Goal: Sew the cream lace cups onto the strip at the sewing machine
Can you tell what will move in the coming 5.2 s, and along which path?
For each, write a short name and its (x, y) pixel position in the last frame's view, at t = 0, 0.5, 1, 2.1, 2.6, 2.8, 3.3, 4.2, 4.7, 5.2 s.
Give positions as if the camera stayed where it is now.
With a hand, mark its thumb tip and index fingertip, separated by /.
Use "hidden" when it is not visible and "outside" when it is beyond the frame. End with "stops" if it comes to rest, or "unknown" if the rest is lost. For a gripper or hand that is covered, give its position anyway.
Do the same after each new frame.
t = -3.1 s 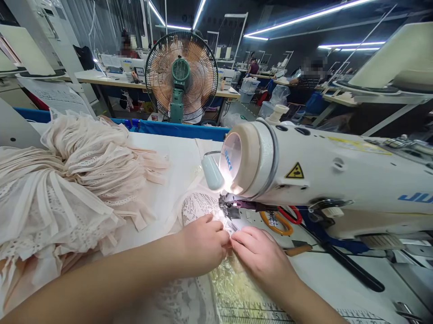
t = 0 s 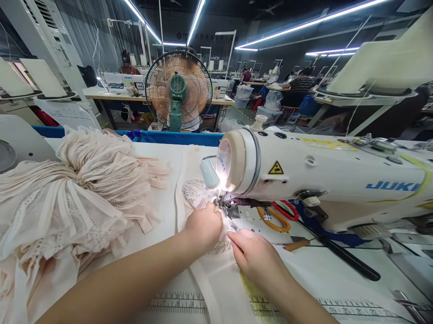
cream lace bra piece: (202, 221) (203, 219) (203, 218) (201, 213) (201, 206) (200, 202) (203, 199) (201, 195) (200, 191) (197, 181)
left hand: (211, 233)/(215, 222) (217, 227)/(215, 221) (218, 225)/(215, 218) (212, 249)/(208, 212) (207, 231)/(208, 203) (205, 222)/(209, 197) (204, 216)/(205, 198) (226, 274)/(233, 254) (226, 252)/(230, 251) (224, 254)/(228, 239)
right hand: (235, 240)/(233, 248) (237, 237)/(234, 245) (237, 236)/(234, 244) (244, 251)/(225, 234) (243, 248)/(224, 222) (249, 254)/(224, 215) (256, 258)/(229, 225) (269, 280)/(243, 266) (264, 266)/(236, 252) (259, 260)/(227, 232)

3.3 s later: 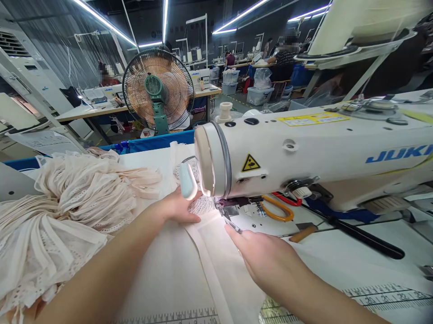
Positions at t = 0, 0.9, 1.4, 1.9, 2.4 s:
cream lace bra piece: (202, 200) (198, 197) (196, 193) (192, 183) (188, 174)
left hand: (199, 222)/(199, 201) (228, 285)/(233, 260) (223, 261)/(230, 257) (223, 263)/(226, 244) (215, 233)/(220, 229)
right hand: (259, 259)/(227, 227) (277, 283)/(246, 271) (269, 267)/(238, 256) (264, 261)/(226, 234) (252, 263)/(223, 219)

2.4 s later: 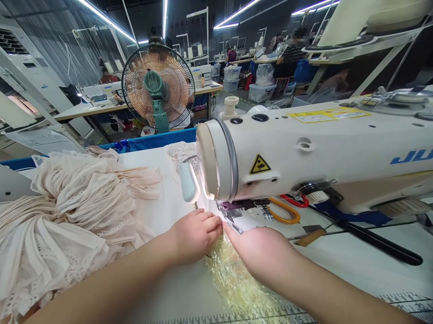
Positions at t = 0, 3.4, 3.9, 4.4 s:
cream lace bra piece: (189, 173) (182, 161) stops

